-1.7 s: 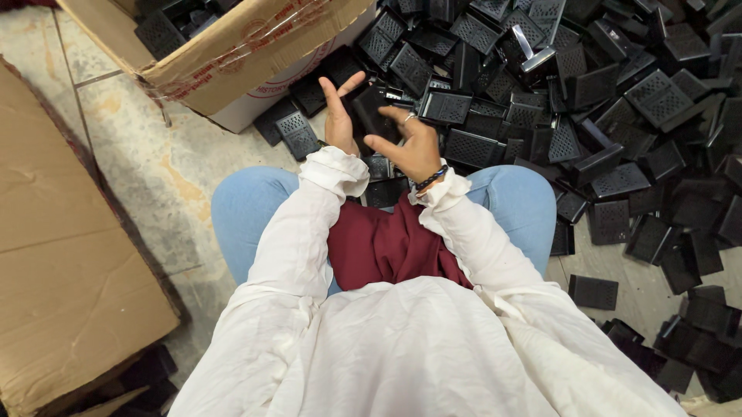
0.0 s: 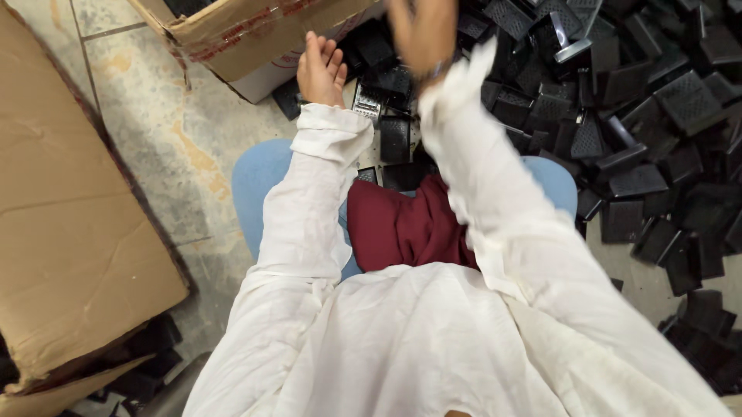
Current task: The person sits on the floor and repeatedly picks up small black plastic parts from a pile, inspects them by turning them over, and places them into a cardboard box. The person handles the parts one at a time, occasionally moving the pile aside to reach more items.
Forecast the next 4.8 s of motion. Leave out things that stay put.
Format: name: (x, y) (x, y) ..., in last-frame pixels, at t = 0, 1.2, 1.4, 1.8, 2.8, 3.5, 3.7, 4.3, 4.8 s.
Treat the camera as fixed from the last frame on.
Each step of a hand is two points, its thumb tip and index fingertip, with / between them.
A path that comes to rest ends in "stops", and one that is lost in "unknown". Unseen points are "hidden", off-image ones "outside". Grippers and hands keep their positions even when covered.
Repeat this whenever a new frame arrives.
black plastic case half: hidden (374, 104) (375, 109) (374, 114) (387, 98) (387, 94) (393, 85) hidden hidden
black perforated plastic cover: hidden hidden hidden (513, 58) (408, 109) (394, 94) (398, 83) hidden hidden
black plastic case half: hidden hidden hidden hidden hidden hidden hidden (430, 135) (407, 109)
left hand: (304, 26)/(322, 27) (383, 63)/(371, 53) (386, 70)/(375, 60) (390, 85)/(377, 68) (347, 54)/(392, 57) (382, 59)/(392, 45) (363, 47)/(385, 35) (344, 39)/(372, 45) (396, 74)/(395, 97)

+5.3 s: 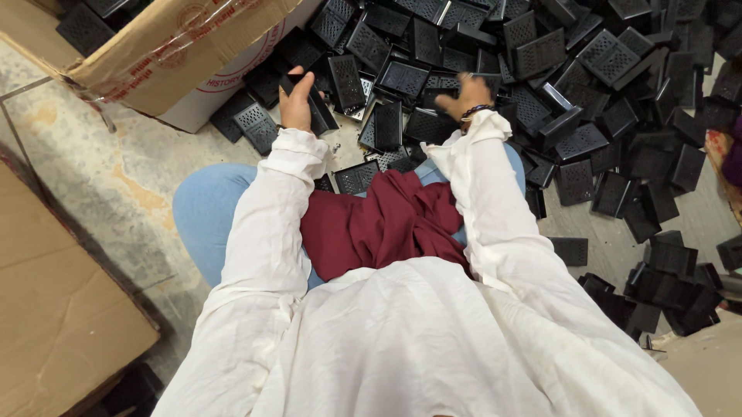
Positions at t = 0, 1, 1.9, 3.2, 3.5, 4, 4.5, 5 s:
black plastic case half: (313, 104) (313, 114) (343, 110) (335, 108) (335, 103) (347, 73) hidden hidden
black perforated plastic cover: hidden (383, 82) (363, 116) (342, 107) (339, 100) (350, 68) hidden hidden
left hand: (307, 65)/(297, 57) (304, 70)/(299, 70) (358, 92)/(354, 107) (326, 75)/(329, 66) (309, 67)/(329, 62) (354, 95)/(352, 88) (191, 57)/(222, 48) (277, 37)/(294, 62)
right hand: (432, 98)/(450, 74) (375, 86)/(396, 55) (365, 114)/(366, 96) (343, 118)/(345, 94) (365, 106)/(358, 104) (371, 87)/(374, 71) (324, 37)/(320, 35) (306, 135)/(306, 123)

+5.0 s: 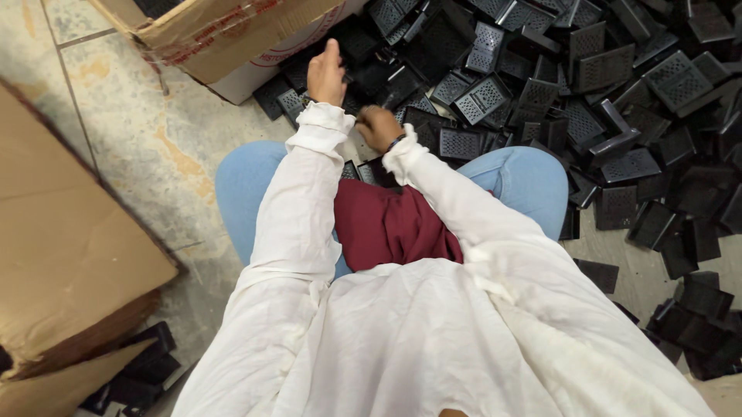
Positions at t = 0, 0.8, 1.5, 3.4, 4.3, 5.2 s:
black plastic case half: hidden (358, 92) (380, 87) hidden hidden hidden
black perforated plastic cover: hidden (419, 121) (400, 92) hidden hidden hidden
left hand: (334, 18)/(346, 45) (361, 49)/(353, 41) (371, 49)/(393, 55) outside (341, 52)/(337, 44) (357, 57)/(352, 53)
right hand: (347, 122)/(349, 109) (429, 147)/(426, 124) (388, 108)/(404, 78) (442, 62)/(455, 44) (411, 82)/(420, 70) (493, 98)/(556, 64)

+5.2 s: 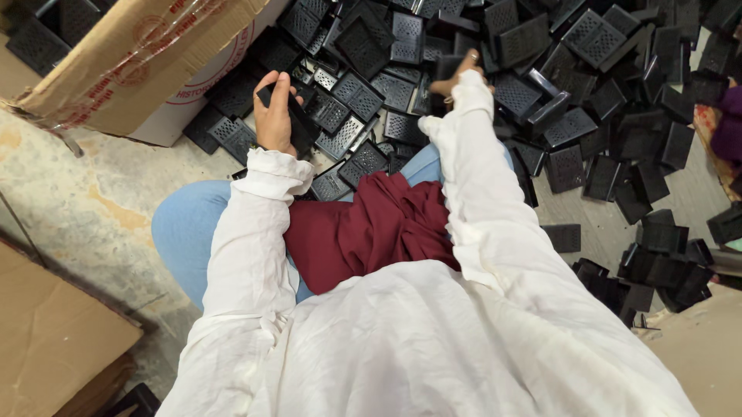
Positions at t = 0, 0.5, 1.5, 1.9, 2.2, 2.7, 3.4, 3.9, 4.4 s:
black plastic case half: (292, 118) (293, 121) (301, 108) (312, 110) (302, 102) (318, 67) hidden hidden hidden
black perforated plastic cover: hidden hidden (324, 105) (327, 115) (308, 99) (321, 63) hidden hidden hidden
black plastic case half: hidden hidden hidden hidden hidden hidden hidden (329, 110) (315, 98)
left hand: (280, 74)/(276, 70) (285, 75)/(277, 72) (249, 69)/(301, 64) (299, 77)/(307, 61) (282, 70)/(291, 53) (327, 92)/(322, 86) (285, 82)/(272, 75) (321, 139)/(312, 128) (309, 92)/(291, 78)
right hand: (429, 87)/(480, 42) (402, 131)/(411, 117) (321, 125)/(326, 93) (315, 130)/(321, 93) (330, 112)/(325, 97) (356, 86)/(357, 72) (325, 147)/(327, 132) (369, 105)/(383, 69) (350, 139)/(358, 90)

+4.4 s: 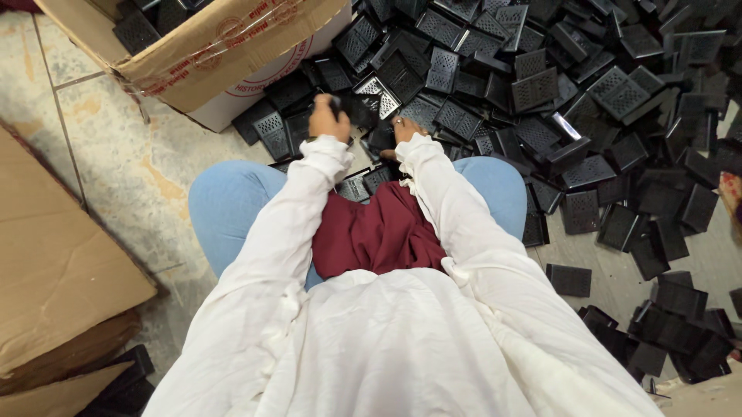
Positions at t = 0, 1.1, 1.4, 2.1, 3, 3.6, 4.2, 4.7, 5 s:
black plastic case half: (352, 111) (350, 119) (347, 121) (345, 117) outside hidden hidden hidden hidden
black perforated plastic cover: (383, 137) (365, 118) (361, 120) (350, 115) outside hidden hidden hidden hidden
black plastic case half: hidden hidden hidden hidden (358, 111) (358, 115) (352, 117) (353, 126) (352, 112)
black perforated plastic cover: hidden hidden hidden hidden hidden hidden (485, 30) (468, 55) (387, 109)
left hand: (348, 105)/(335, 91) (321, 93)/(351, 88) (317, 92)/(348, 88) (322, 86)/(338, 78) outside (368, 124)/(358, 113) (358, 120)/(358, 106) (359, 124)/(344, 95) (378, 121)/(379, 120)
right hand: (377, 152)/(392, 111) (355, 138)/(363, 111) (352, 141)/(360, 114) (374, 129)/(364, 122) (381, 141)/(387, 127) (467, 78)/(477, 57) (453, 44)/(477, 8) (454, 74)/(471, 53) (388, 120)/(394, 106)

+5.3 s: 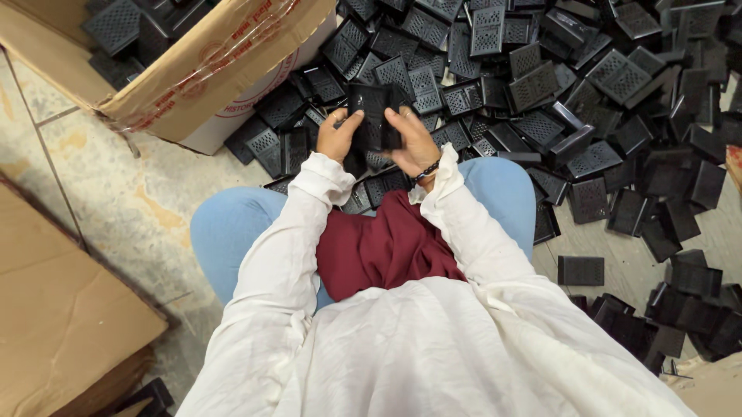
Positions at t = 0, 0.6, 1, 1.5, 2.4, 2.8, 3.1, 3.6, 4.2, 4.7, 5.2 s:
black plastic case half: (366, 116) (364, 117) (360, 124) (358, 109) (361, 118) (382, 107) (388, 128) hidden hidden hidden hidden
black perforated plastic cover: (393, 118) (376, 111) (383, 107) (383, 126) (366, 118) (385, 103) (391, 126) hidden hidden hidden hidden
black perforated plastic cover: hidden hidden hidden hidden hidden hidden hidden (415, 79) (366, 136) (373, 125) (363, 135)
left hand: (361, 111)/(362, 114) (364, 99)/(368, 109) (363, 112)/(371, 102) (369, 124)/(361, 98) (359, 111)/(362, 101) (373, 132)/(370, 130) (379, 153)/(368, 147) (226, 5)/(244, 33) (354, 112)/(356, 107) (308, 92)/(349, 91) (308, 97)/(344, 85)
right hand: (391, 115)/(386, 112) (379, 121)/(390, 98) (378, 128)/(386, 103) (377, 145)/(380, 117) (386, 128)/(384, 109) (397, 124)/(391, 112) (406, 114)/(399, 110) (398, 69)/(410, 57) (354, 147)/(364, 134) (363, 139)/(376, 114) (351, 148)/(358, 121)

